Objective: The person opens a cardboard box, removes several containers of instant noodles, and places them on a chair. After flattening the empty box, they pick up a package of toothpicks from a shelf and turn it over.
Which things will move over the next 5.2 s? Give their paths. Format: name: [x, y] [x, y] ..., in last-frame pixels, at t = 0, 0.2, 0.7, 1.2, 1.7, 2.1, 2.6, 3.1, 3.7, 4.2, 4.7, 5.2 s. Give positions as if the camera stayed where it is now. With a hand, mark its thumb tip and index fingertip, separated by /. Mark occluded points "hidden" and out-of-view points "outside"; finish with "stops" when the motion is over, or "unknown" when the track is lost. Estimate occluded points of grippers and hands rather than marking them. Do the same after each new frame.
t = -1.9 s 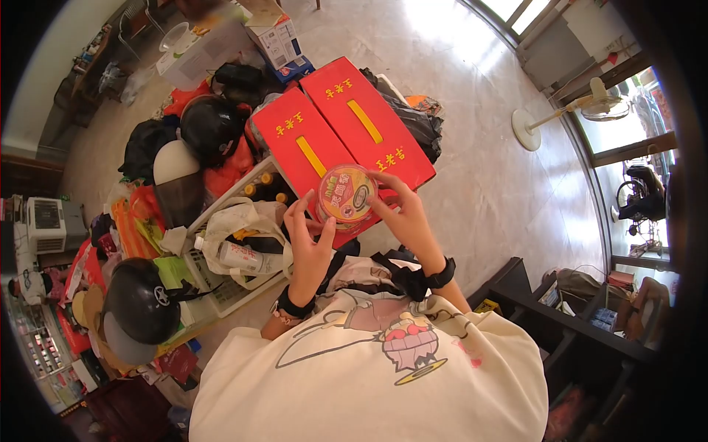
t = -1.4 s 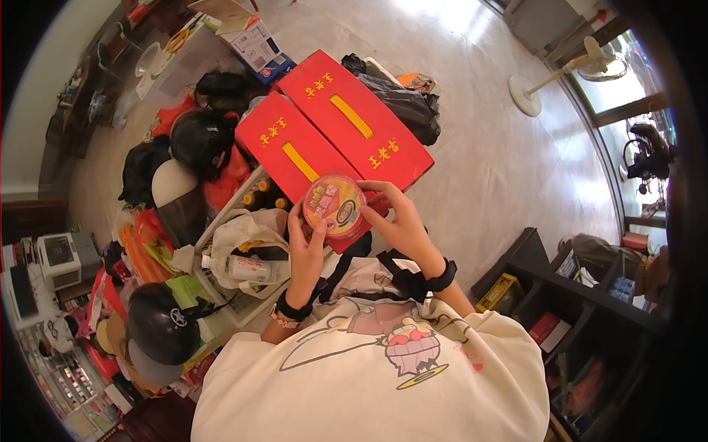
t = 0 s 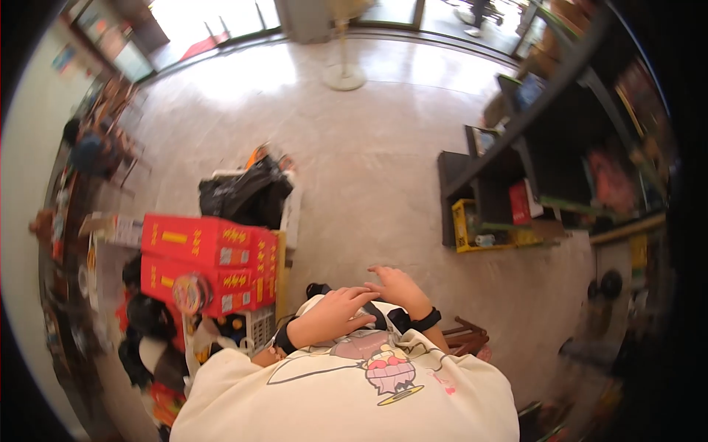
open cardboard box: [531, 206] [531, 206] [531, 206] [531, 206] [531, 206] [531, 206] [531, 206] [531, 206] [536, 199] [540, 202] [546, 204] [549, 204]
left hand: [373, 320]/[378, 296] [407, 313]/[413, 289] [495, 326]/[502, 310] [520, 325]/[522, 316] [578, 279]/[580, 275] [582, 268]/[584, 263] [580, 251]/[578, 246] [555, 217]/[549, 212] [570, 217]/[567, 207] [538, 192]/[538, 197] [542, 190]/[540, 195] [550, 192]/[546, 198]
right hand: [367, 284]/[371, 268] [396, 284]/[402, 269] [481, 307]/[486, 298] [501, 314]/[504, 311] [545, 281]/[546, 282] [555, 270]/[554, 274] [563, 256]/[560, 256] [559, 236]/[563, 232] [563, 215]/[561, 218] stops

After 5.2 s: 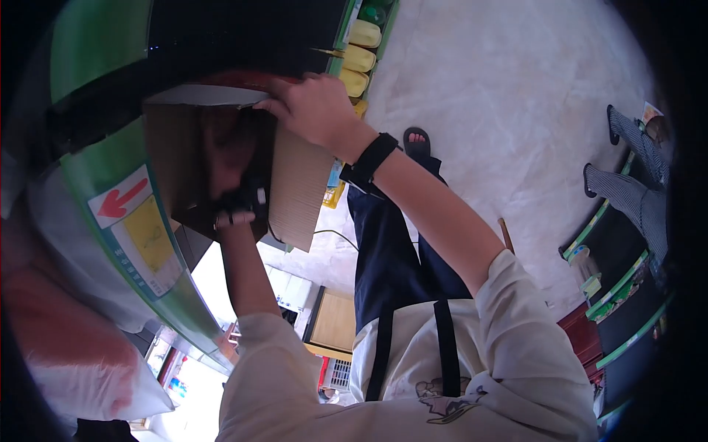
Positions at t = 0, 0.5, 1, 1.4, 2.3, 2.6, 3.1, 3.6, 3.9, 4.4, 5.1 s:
stack of pink-lidded noodle cups: hidden [288, 276] [338, 390] [361, 436] hidden hidden hidden hidden [574, 410] [436, 440] [352, 415]
open cardboard box: [234, 164] [276, 152] stops
left hand: [206, 117]/[232, 106] [260, 300]/[270, 265] [318, 397]/[320, 353] [348, 441]/[364, 408] unknown
right hand: [261, 104]/[277, 91] [318, 223]/[322, 181] [368, 420]/[349, 362] outside/[386, 424] unknown

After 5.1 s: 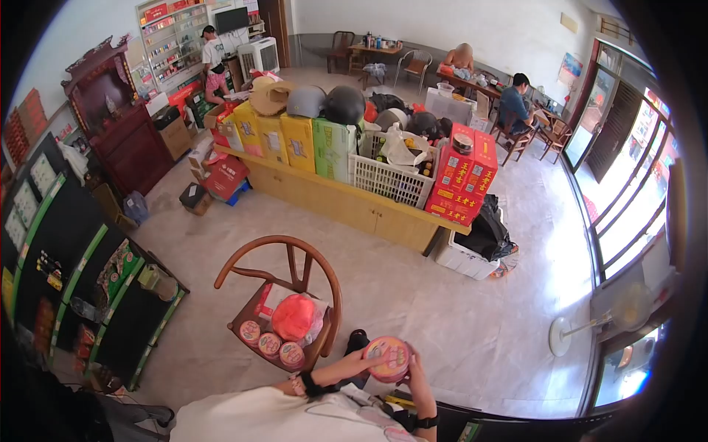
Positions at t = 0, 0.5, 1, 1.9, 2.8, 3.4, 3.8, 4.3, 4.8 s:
stack of pink-lidded noodle cups: [388, 359] [432, 257] [430, 233] [495, 199] [482, 181] [485, 141] [487, 142] [491, 145] hidden
left hand: [383, 356]/[385, 354] [425, 259]/[425, 264] [421, 241]/[420, 248] [560, 232]/[559, 233] [524, 199]/[524, 205] [473, 146]/[477, 151] [471, 155]/[474, 161] [482, 193]/[481, 200] [491, 254]/[486, 263]
right hand: [412, 354]/[406, 345] [453, 267]/[444, 264] [441, 236]/[432, 236] [495, 210]/[491, 213] [486, 196]/[486, 201] [486, 153]/[495, 159] [489, 156]/[499, 160] [468, 269]/[466, 274] [356, 323]/[348, 325]

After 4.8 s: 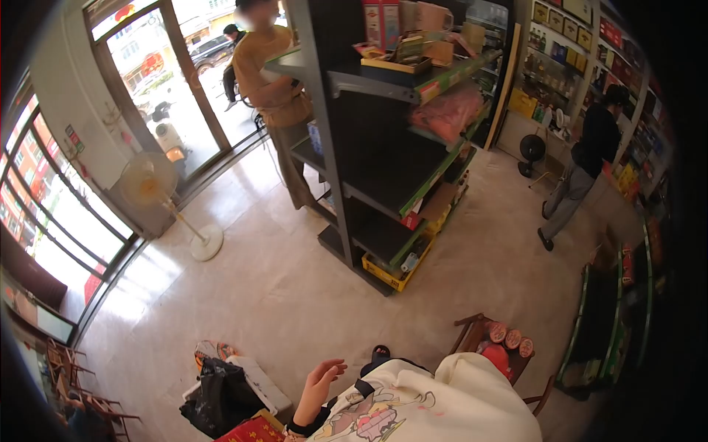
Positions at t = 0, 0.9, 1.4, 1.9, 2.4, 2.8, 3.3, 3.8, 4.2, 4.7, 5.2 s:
flat pack of toothpicks: [438, 52] [438, 52] [438, 52] [438, 52] [476, 42] [475, 165] [481, 165] [516, 178] [536, 182] [536, 168] [524, 131]
left hand: [335, 368]/[342, 362] [452, 316]/[455, 318] [454, 223]/[460, 225] [440, 178]/[447, 181] [443, 178]/[449, 178] [452, 193]/[452, 185] [468, 169]/[468, 171] [509, 167]/[509, 172] [530, 175]/[531, 182] [537, 166]/[536, 173] [523, 130]/[525, 137]
right hand: [438, 359]/[443, 359] [454, 343]/[452, 349] [485, 193]/[485, 190] [463, 65]/[461, 59] [487, 54]/[492, 46] [485, 167]/[493, 166] [495, 164]/[493, 164] [522, 185]/[517, 190] [542, 186]/[537, 192] [541, 172]/[537, 178] [530, 133]/[526, 138]

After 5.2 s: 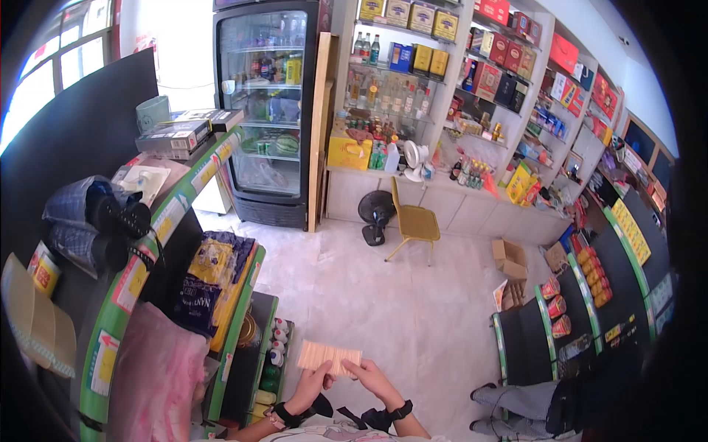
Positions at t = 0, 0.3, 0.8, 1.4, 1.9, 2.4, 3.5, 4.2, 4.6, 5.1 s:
flat pack of toothpicks: [330, 359] [329, 348] [301, 335] [343, 267] [359, 249] [353, 198] [332, 155] [341, 135] [338, 143] [339, 142]
left hand: [328, 360]/[334, 377] [326, 351]/[333, 369] [307, 337]/[315, 347] [348, 268]/[345, 274] [370, 262]/[364, 266] [360, 205]/[358, 209] [334, 160]/[337, 165] [341, 138]/[344, 141] [338, 146]/[340, 148] [340, 157]/[341, 160]
right hand: [346, 361]/[340, 368] [344, 350]/[339, 358] [315, 331]/[309, 340] [352, 267]/[350, 274] [367, 246]/[365, 256] [359, 195]/[362, 206] [339, 154]/[342, 161] [354, 140]/[353, 144] [359, 155]/[357, 159] [364, 153]/[362, 156]

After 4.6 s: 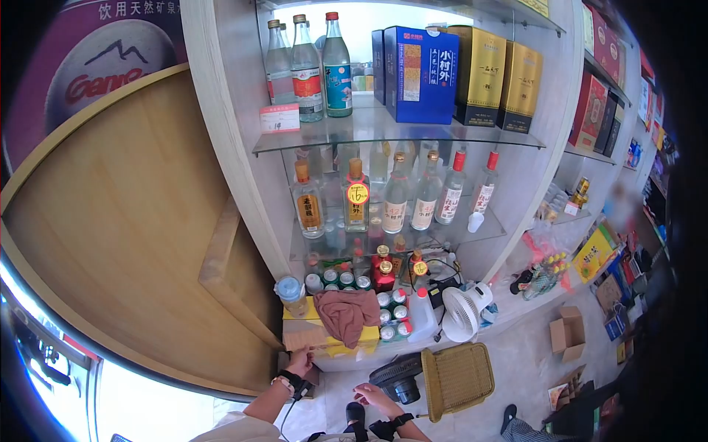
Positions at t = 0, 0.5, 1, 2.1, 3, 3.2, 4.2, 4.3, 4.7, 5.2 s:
left hand: [306, 343]/[312, 348] [316, 363]/[320, 371] [326, 431]/[327, 434] outside unknown
right hand: [355, 388]/[353, 391] [365, 389]/[362, 390] [347, 424]/[345, 423] outside unknown

